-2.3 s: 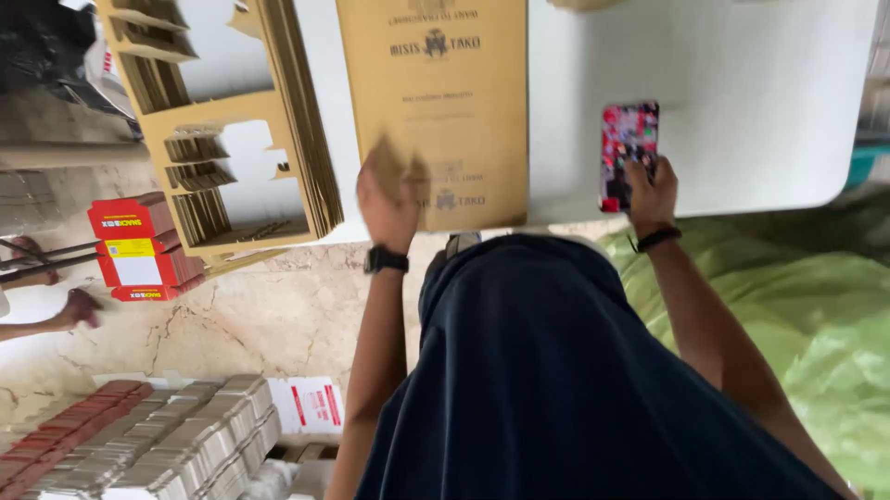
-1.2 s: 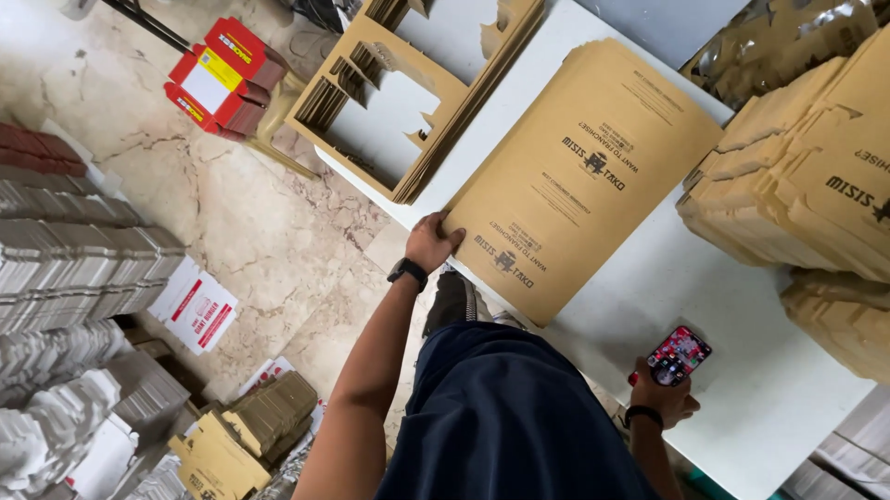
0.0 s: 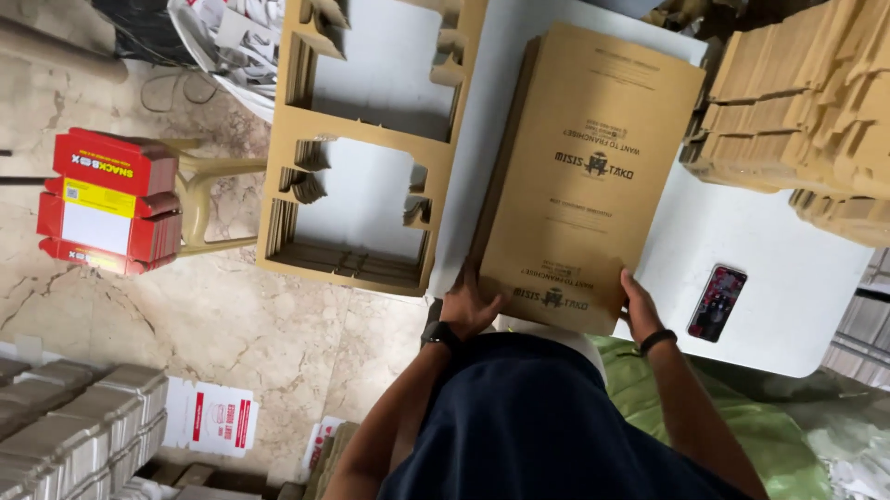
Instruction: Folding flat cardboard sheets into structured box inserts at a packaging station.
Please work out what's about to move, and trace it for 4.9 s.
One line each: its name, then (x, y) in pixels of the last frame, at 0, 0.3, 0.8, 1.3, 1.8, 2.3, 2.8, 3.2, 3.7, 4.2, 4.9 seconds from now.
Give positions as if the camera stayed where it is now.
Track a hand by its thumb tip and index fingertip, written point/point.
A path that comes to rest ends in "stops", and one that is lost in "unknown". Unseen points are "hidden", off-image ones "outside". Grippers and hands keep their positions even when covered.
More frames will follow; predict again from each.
bundle of printed brown die-cut cardboard sheets: (584, 181) (587, 190) (593, 192) (595, 188) (611, 190) (614, 198) (606, 237) (598, 251) (595, 189) (615, 204) (612, 243)
left hand: (504, 299)/(474, 260) (505, 311)/(478, 264) (515, 303)/(480, 265) (506, 304)/(477, 276) (550, 297)/(505, 276) (559, 298)/(533, 280) (543, 320)/(523, 306) (493, 296)/(498, 317) (539, 222)/(516, 225) (521, 243)/(511, 248) (489, 272)/(521, 285)
right hand: (620, 263)/(620, 268) (615, 276)/(616, 289) (608, 290)/(624, 280) (622, 288)/(642, 282) (616, 294)/(634, 282) (646, 299)/(651, 295) (676, 317)/(682, 301) (684, 324)/(645, 296) (644, 222)/(642, 231) (655, 262)/(647, 262) (702, 313)/(666, 295)

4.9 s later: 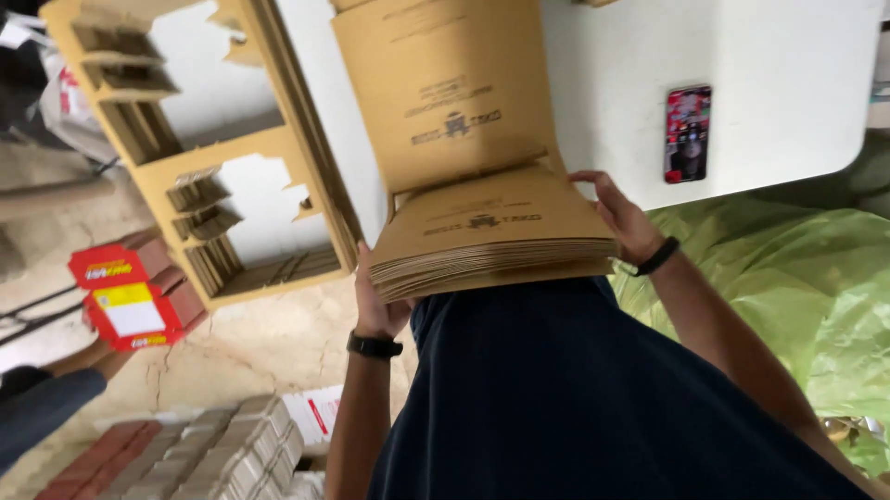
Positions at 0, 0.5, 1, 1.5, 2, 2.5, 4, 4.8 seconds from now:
bundle of printed brown die-cut cardboard sheets: (463, 150) (460, 120) (460, 124) (464, 135) (466, 130) (465, 129) (454, 124) (454, 129)
left hand: (360, 236)/(408, 231) (421, 250)/(410, 218) (433, 269)/(423, 262) (434, 267)/(421, 273) (445, 248)/(432, 259) (449, 252)/(435, 263) (425, 228)/(407, 254) (426, 245)/(414, 259)
right hand: (595, 177)/(563, 172) (562, 194)/(584, 143) (557, 199)/(565, 171) (436, 263)/(465, 275) (445, 254)/(471, 264) (452, 253)/(470, 261) (432, 237)/(455, 236) (445, 234)/(453, 244)

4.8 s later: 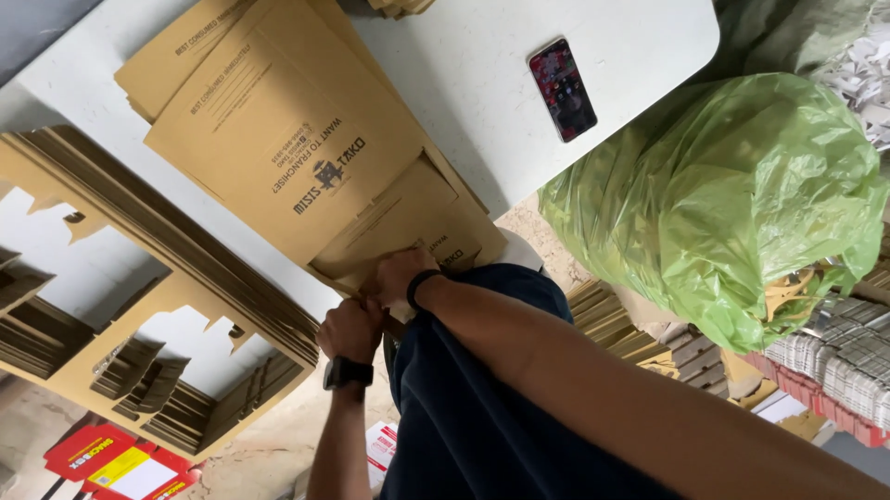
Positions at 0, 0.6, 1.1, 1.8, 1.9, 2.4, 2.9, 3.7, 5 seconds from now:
smartphone: (562, 89) (562, 89) (562, 89) (562, 89) (562, 89) (562, 87) (563, 92) (551, 108) (551, 108)
left hand: (370, 305)/(365, 321) (357, 296)/(356, 304) (369, 296)/(361, 308) (349, 287)/(355, 308) (363, 291)/(361, 312) (377, 294)/(359, 309) (362, 284)/(348, 304) (363, 290)/(341, 297) (358, 295)/(338, 300)
right hand: (382, 288)/(393, 295) (372, 292)/(388, 289) (375, 281)/(383, 286) (486, 167)/(487, 168) (548, 132)/(576, 110) (555, 120)/(583, 84) (554, 121)/(582, 79) (457, 194)/(467, 162) (365, 308)/(381, 308)

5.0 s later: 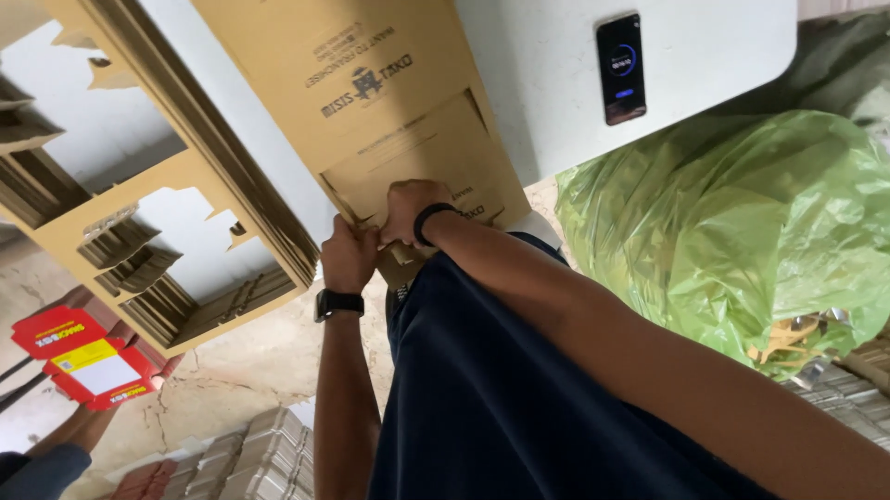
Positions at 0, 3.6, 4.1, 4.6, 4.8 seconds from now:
bundle of printed brown die-cut cardboard sheets: (381, 111) (309, 216) (355, 152) (366, 146) (361, 136)
right hand: (383, 237)/(400, 240) (472, 279)/(477, 290) (479, 229)/(505, 223) (493, 222)/(487, 227) (483, 229)/(481, 235)

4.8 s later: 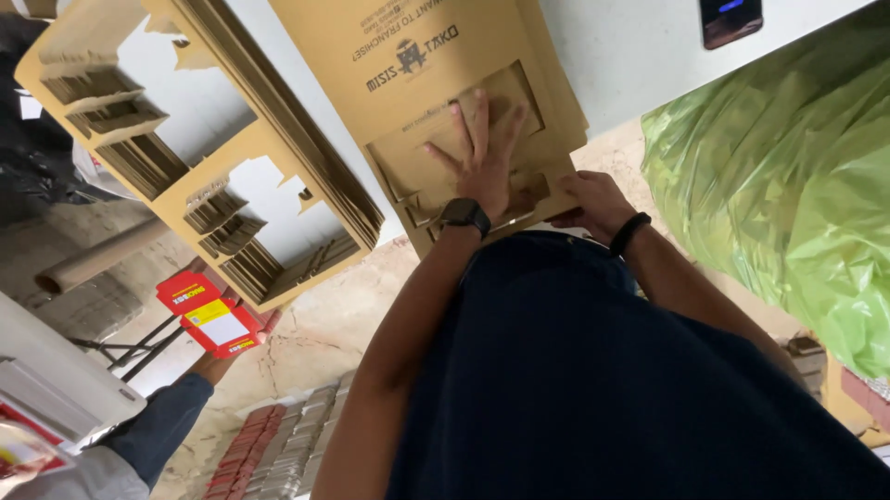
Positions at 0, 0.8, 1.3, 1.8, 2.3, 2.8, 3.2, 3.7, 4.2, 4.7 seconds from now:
bundle of printed brown die-cut cardboard sheets: (424, 83) (424, 77) (432, 74) (420, 85) (407, 89) (408, 93) (406, 92) (401, 85) (408, 86) (403, 93)
left hand: (502, 176)/(517, 113) (523, 180)/(523, 103) (508, 179)/(521, 104) (522, 138)/(442, 86) (522, 144)/(438, 92) (524, 151)/(462, 91) (528, 152)/(462, 93) (530, 150)/(467, 87) (524, 153)/(464, 86) (424, 190)/(384, 181)
right hand: (557, 180)/(555, 189) (550, 135)/(523, 161) (561, 132)/(539, 169) (529, 145)/(553, 156) (531, 143)/(556, 162) (525, 148)/(562, 156) (529, 148)/(563, 161) (512, 145)/(556, 162) (534, 113)/(535, 144) (549, 111)/(558, 126)

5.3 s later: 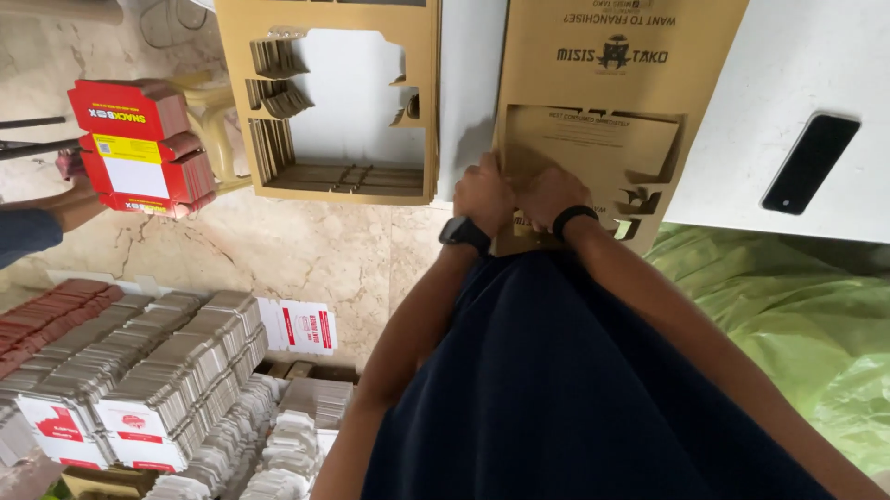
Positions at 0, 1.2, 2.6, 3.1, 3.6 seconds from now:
bundle of printed brown die-cut cardboard sheets: (606, 83) (612, 83) (620, 85) (627, 96) (623, 111)
left hand: (508, 181)/(494, 177) (524, 177)/(505, 163) (533, 179)/(516, 179) (528, 153)/(518, 163) (488, 155)/(494, 166)
right hand: (509, 194)/(528, 220) (534, 181)/(536, 194) (530, 183)/(531, 192) (527, 176)/(540, 201) (587, 271)/(594, 257)

